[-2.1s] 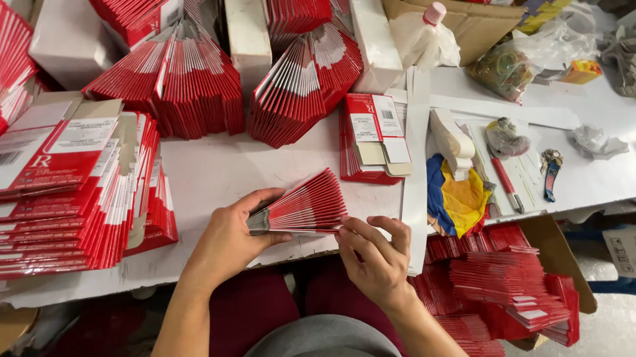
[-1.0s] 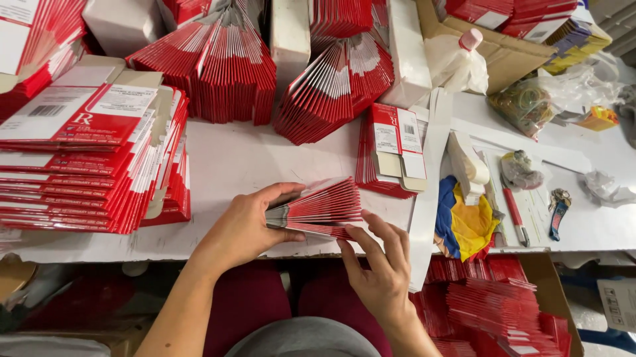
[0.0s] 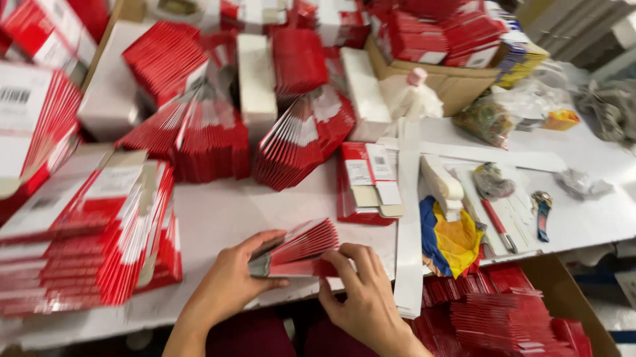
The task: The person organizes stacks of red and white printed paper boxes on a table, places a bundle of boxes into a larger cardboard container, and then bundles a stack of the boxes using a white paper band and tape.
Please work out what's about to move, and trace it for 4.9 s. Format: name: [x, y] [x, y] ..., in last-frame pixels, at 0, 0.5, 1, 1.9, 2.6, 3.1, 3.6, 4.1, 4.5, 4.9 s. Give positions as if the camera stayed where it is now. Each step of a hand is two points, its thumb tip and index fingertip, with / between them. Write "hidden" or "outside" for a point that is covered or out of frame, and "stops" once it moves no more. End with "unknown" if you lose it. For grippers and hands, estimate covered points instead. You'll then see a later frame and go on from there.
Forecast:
fanned bundle of red and white flat boxes: [298, 252] [295, 256] [290, 236] [300, 227] [298, 232] [296, 231] [297, 233] [299, 234] [304, 232] [325, 238]
left hand: [288, 287]/[283, 230] [278, 263]/[280, 232] [274, 247]/[276, 231] [286, 244]/[286, 224] [285, 251]/[288, 226] [289, 249]/[288, 230] [287, 253]/[288, 229] [293, 252]/[291, 233] [288, 252]/[288, 230] [279, 241]/[288, 230]
right hand: [324, 281]/[327, 251] [320, 294]/[312, 267] [412, 207]/[407, 197] [378, 208]/[384, 189] [332, 235]/[330, 231] [329, 235]/[329, 230] [320, 243]/[319, 220] [321, 242]/[322, 227] [319, 241]/[345, 198] [356, 248]/[376, 208]

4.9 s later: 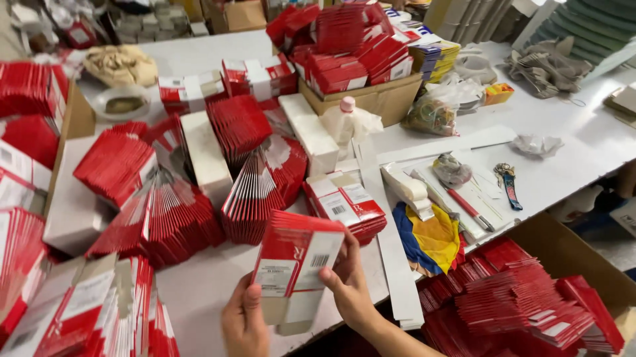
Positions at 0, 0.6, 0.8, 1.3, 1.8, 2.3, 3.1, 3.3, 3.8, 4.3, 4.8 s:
fanned bundle of red and white flat boxes: [296, 268] [337, 191] [336, 191] hidden hidden hidden hidden hidden hidden hidden hidden
left hand: [253, 285]/[264, 272] [314, 305]/[314, 281] [317, 307]/[318, 282] outside outside outside outside outside outside outside outside
right hand: [323, 269]/[335, 225] [343, 177]/[349, 168] [341, 178]/[349, 173] [302, 203]/[295, 190] outside outside outside outside outside outside outside

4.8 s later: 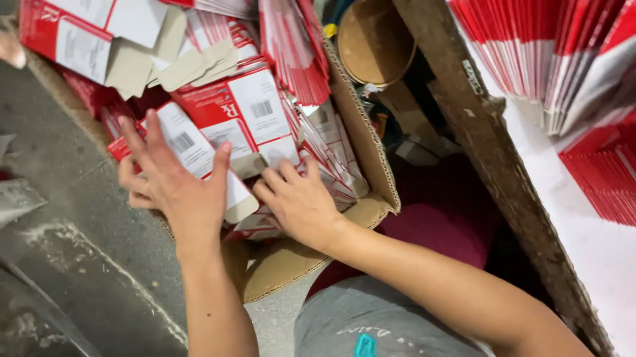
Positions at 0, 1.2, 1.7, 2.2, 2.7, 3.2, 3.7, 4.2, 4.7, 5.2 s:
bundle of red and white flat boxes: [278, 208] [299, 182] [297, 179] [296, 177] [295, 175] [316, 215] [348, 191] outside outside outside
left hand: [233, 150]/[151, 116] [287, 203]/[274, 167] [281, 174]/[295, 143] unknown
right hand: [273, 209]/[262, 184] [298, 185]/[288, 160] [288, 167]/[287, 136] [308, 179]/[307, 156] [320, 180]/[316, 144] [335, 207]/[326, 186] [338, 194]/[327, 164] outside outside outside

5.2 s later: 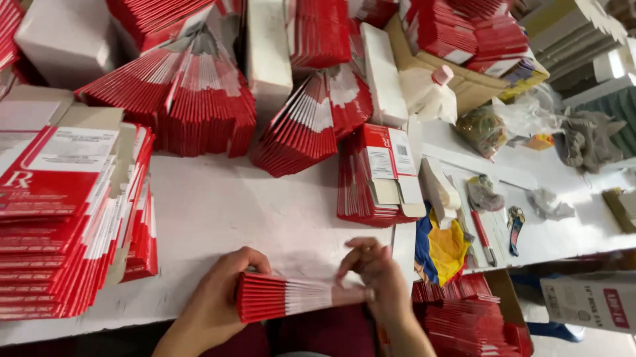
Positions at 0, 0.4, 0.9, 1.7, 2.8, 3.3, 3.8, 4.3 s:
stack of red and white flat boxes: [380, 176] [380, 176] [380, 176] [380, 176] [380, 176] [380, 176] [380, 176] [372, 189]
bundle of red and white flat boxes: [296, 297] [294, 302] [289, 297] [298, 305] [294, 304] [270, 285] [328, 242] [379, 181]
left hand: [273, 298]/[264, 273] [268, 302]/[257, 278] [264, 296]/[254, 274] [270, 302]/[264, 268] [272, 304]/[265, 257] [277, 294]/[266, 255] [309, 277]/[298, 246] [376, 231]/[326, 209]
right hand: [381, 250]/[351, 248] [335, 229]/[345, 200] [354, 215]/[368, 182] [269, 284]/[262, 265] [267, 296]/[247, 290] [268, 330]/[244, 282] [382, 298]/[410, 233] [394, 190]/[405, 169]

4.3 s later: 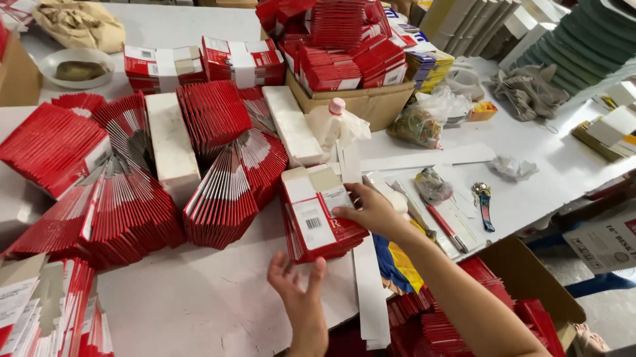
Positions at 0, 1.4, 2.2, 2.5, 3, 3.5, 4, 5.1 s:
stack of red and white flat boxes: [320, 218] outside [280, 298] [270, 311] [277, 312] [272, 307] [270, 304] [267, 308]
left hand: [322, 261]/[282, 256] outside [258, 355]/[185, 279] outside/[190, 289] outside/[185, 287] outside/[185, 288] outside/[180, 289] outside/[184, 283]
right hand: [335, 211]/[344, 186] outside/[300, 334] [313, 326]/[325, 242] [339, 314]/[305, 239] [281, 329]/[284, 218] [194, 287]/[195, 279] [197, 287]/[193, 287] [189, 282]/[184, 273]

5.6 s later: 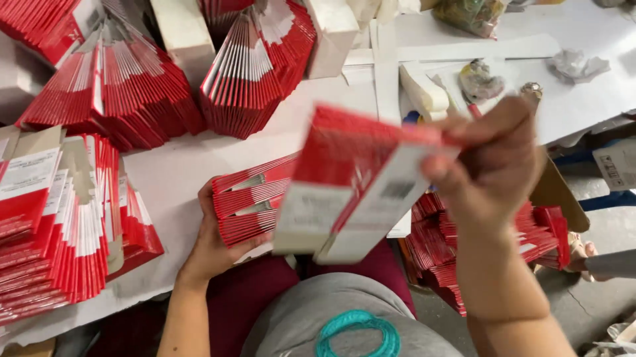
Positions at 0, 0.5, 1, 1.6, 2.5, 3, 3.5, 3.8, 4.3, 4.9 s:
stack of red and white flat boxes: [253, 201] [283, 195] [284, 188] [284, 196] [288, 199] [277, 192] [276, 193] [276, 192] [279, 200] [279, 199]
left hand: [268, 237]/[223, 180] [264, 235]/[221, 174] [265, 248]/[217, 170] [270, 263]/[206, 180] [267, 255]/[204, 190] [267, 248]/[210, 189] [281, 244]/[229, 190] [279, 245]/[236, 192] [282, 258]/[188, 186] [284, 256]/[183, 186]
right hand: [437, 163]/[467, 140] [339, 225]/[358, 200] [338, 232]/[336, 225] [332, 236]/[348, 186] [361, 146]/[320, 116] [340, 158]/[313, 137] [359, 157]/[314, 137] [374, 180]/[321, 137] [344, 163]/[313, 141] [328, 162]/[314, 140]

